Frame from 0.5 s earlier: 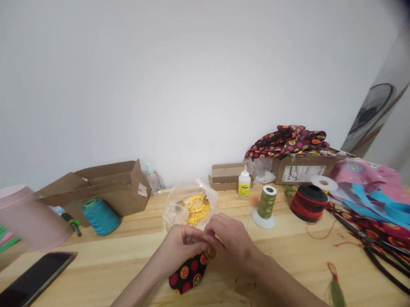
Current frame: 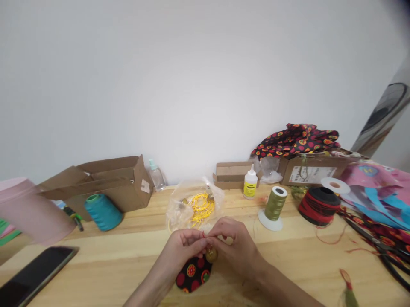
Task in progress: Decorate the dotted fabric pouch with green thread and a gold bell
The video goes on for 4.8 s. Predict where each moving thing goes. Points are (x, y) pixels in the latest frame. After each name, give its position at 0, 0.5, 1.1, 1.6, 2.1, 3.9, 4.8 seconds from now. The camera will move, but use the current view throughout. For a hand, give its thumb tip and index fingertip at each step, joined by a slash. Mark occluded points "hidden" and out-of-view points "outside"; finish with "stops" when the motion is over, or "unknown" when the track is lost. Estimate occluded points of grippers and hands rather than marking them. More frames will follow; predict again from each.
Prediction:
dotted fabric pouch: (194, 271) (193, 269) (193, 271) (198, 268) (197, 268) (197, 286) (207, 280)
gold bell: (211, 254) (208, 250) (206, 245) (207, 247) (213, 245) (249, 270) (242, 266)
left hand: (211, 240)/(210, 244) (206, 238)/(202, 239) (201, 234)/(203, 237) (203, 238)/(206, 242) (203, 240)/(204, 243) (245, 258)/(242, 271) (236, 277)/(237, 264)
right hand: (208, 239)/(207, 244) (210, 238)/(207, 238) (209, 231)/(198, 236) (213, 238)/(205, 240) (223, 234)/(220, 240) (247, 290)/(243, 256) (244, 283)/(239, 253)

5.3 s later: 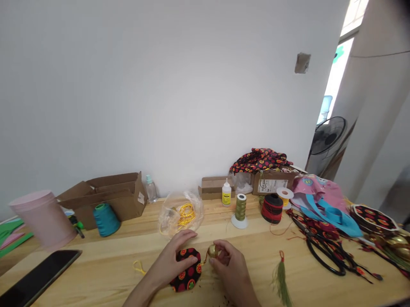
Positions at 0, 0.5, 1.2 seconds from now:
dotted fabric pouch: (186, 269) (190, 282) (190, 282)
left hand: (195, 257)/(198, 236) (216, 267)/(220, 253) (207, 259)/(214, 243)
right hand: (214, 259)/(213, 244) (211, 255)/(209, 243) (212, 248)/(209, 248)

